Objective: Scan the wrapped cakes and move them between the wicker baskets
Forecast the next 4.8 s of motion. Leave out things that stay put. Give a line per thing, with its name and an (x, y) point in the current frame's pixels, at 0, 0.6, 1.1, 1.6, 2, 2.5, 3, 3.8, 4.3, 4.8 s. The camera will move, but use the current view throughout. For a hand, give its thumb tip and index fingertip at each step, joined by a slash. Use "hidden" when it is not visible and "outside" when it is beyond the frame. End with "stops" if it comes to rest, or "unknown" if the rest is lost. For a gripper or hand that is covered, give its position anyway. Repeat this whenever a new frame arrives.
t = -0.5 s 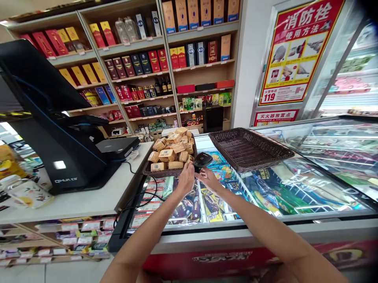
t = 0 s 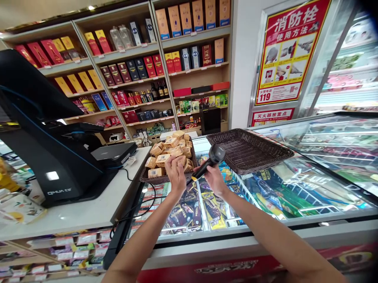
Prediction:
black handheld barcode scanner: (213, 159) (204, 162) (194, 143) (163, 140) (153, 140) (153, 139) (156, 141) (156, 140) (153, 138) (169, 142)
large dark wicker basket: (248, 150) (248, 150) (248, 150) (248, 150) (248, 150) (245, 149) (239, 147) (233, 144) stops
wrapped tan cake: hidden hidden hidden (174, 151) (174, 151) (174, 151) (174, 151) (173, 152) (182, 142) (189, 133)
left hand: (179, 163)/(183, 158) (182, 169)/(185, 164) (194, 150)/(196, 153) (162, 138)/(164, 146) (155, 139)/(153, 147) (156, 138)/(155, 146) (160, 139)/(158, 147) (161, 138)/(161, 145) (158, 136)/(158, 145) (173, 141)/(170, 151)
right hand: (208, 165)/(202, 164) (198, 171)/(198, 171) (209, 171)/(204, 157) (202, 171)/(200, 164) (193, 151)/(190, 146) (213, 148)/(217, 148) (200, 146)/(202, 144) (174, 161)/(176, 155) (186, 149)/(188, 142) (196, 141)/(195, 135)

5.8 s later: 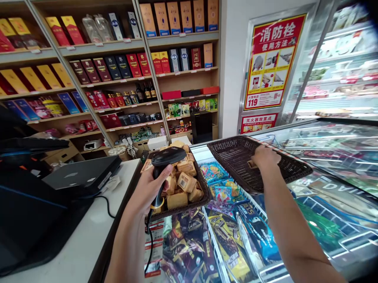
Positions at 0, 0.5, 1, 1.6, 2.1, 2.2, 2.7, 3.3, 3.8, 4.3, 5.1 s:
black handheld barcode scanner: (165, 164) (165, 165) (164, 166) (178, 166) (180, 167) (178, 166) (162, 166) (154, 166) (158, 165) (167, 165) (163, 163)
wrapped tan cake: (253, 163) (277, 167) stops
wrapped tan cake: (187, 182) (183, 183) (185, 182) (217, 153) (218, 155) (224, 160) (235, 160) (245, 160) stops
wrapped tan cake: hidden hidden hidden hidden hidden hidden hidden (168, 186) (193, 159) (199, 155) (235, 147)
left hand: (174, 165)/(167, 175) (173, 166)/(166, 177) (173, 166)/(168, 175) (184, 167)/(178, 176) (187, 170)/(179, 179) (186, 170)/(178, 179) (171, 166)/(163, 175) (165, 167)/(157, 177) (167, 166)/(160, 174) (176, 168)/(169, 175) (174, 168)/(166, 172)
right hand: (251, 152)/(257, 150) (187, 196)/(182, 184) (190, 192)/(184, 181) (220, 161)/(223, 150) (220, 164)/(223, 153) (225, 166)/(228, 155) (241, 154)/(245, 149) (170, 199)/(167, 191) (198, 168)/(197, 159) (204, 162)/(204, 154) (235, 150)/(240, 143)

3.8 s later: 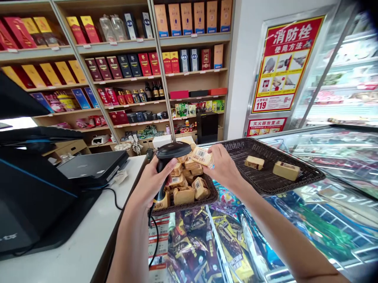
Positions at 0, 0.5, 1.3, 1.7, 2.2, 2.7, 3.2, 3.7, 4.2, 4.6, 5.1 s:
black handheld barcode scanner: (170, 158) (179, 159) (176, 157) (162, 156) (163, 158) (167, 157) (178, 162) (177, 159) (166, 157) (162, 157) (155, 156)
wrapped tan cake: (202, 156) (209, 152) (245, 147) (254, 160) (266, 179) stops
wrapped tan cake: (200, 188) (200, 188) (200, 188) (200, 188) (199, 188) (204, 165) (218, 157) (232, 150) (272, 165) stops
wrapped tan cake: hidden hidden hidden hidden (193, 160) (193, 160) (193, 160) (193, 160) (193, 160) (192, 161) (186, 151)
left hand: (180, 159)/(172, 167) (188, 162)/(180, 169) (186, 162)/(177, 166) (172, 157)/(162, 166) (173, 157)/(162, 167) (176, 158)/(168, 168) (185, 165)/(179, 172) (186, 165)/(175, 172) (174, 158)/(165, 167) (170, 157)/(161, 167) (163, 155)/(158, 165)
right hand: (207, 165)/(206, 156) (214, 160)/(214, 151) (244, 150)/(250, 143) (240, 147)/(243, 147) (205, 196)/(197, 185) (204, 172)/(203, 155) (222, 167)/(211, 147) (226, 162)/(230, 148) (238, 152)/(242, 145) (190, 165)/(192, 154) (189, 159)/(191, 147)

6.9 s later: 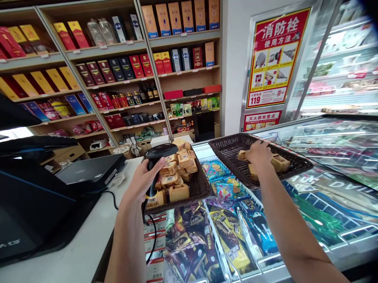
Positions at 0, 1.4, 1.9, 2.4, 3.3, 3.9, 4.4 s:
black handheld barcode scanner: (159, 159) (163, 159) (171, 161) (175, 161) (148, 161) (149, 158) (172, 159)
wrapped tan cake: (184, 160) (194, 159) (200, 157) (202, 158) (230, 153) stops
wrapped tan cake: hidden (188, 167) (188, 167) (188, 167) (188, 168) (187, 159) (199, 154)
left hand: (168, 159)/(159, 167) (173, 159)/(164, 167) (180, 162)/(172, 168) (183, 164)/(177, 168) (157, 161)/(150, 171) (156, 158)/(150, 168) (183, 161)/(174, 166)
right hand: (249, 149)/(255, 143) (196, 167)/(200, 154) (205, 166)/(205, 152) (205, 167)/(208, 155) (188, 173)/(188, 166) (192, 166)/(191, 153) (204, 161)/(202, 150)

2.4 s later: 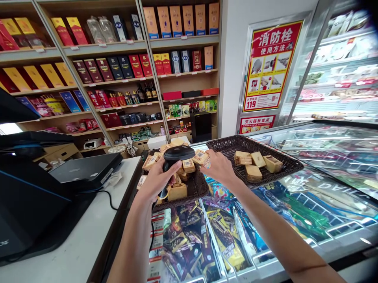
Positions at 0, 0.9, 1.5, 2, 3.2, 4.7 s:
black handheld barcode scanner: (176, 160) (148, 159) (150, 156) (173, 157) (138, 157) (174, 162)
wrapped tan cake: (201, 158) (227, 153) stops
wrapped tan cake: (188, 166) (187, 167) (187, 158) (198, 153) (236, 165) (236, 165)
left hand: (184, 162)/(177, 166) (157, 159)/(150, 169) (157, 156)/(150, 166) (184, 159)/(174, 164) (146, 156)/(142, 166) (183, 165)/(174, 167)
right hand: (204, 166)/(207, 154) (187, 172)/(187, 165) (191, 166)/(191, 153) (203, 161)/(201, 149) (163, 181)/(166, 161) (201, 172)/(198, 150)

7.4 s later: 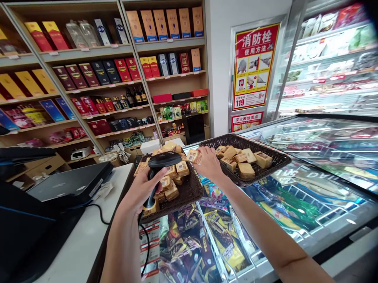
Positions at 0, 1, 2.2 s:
black handheld barcode scanner: (161, 167) (146, 168) (166, 167)
wrapped tan cake: (194, 156) (235, 148) (235, 148)
wrapped tan cake: (182, 168) (181, 169) (195, 155)
left hand: (170, 169)/(163, 176) (153, 168)/(147, 178) (175, 170)/(167, 174)
right hand: (196, 162)/(197, 151) (174, 184)/(173, 174) (197, 163)/(198, 149)

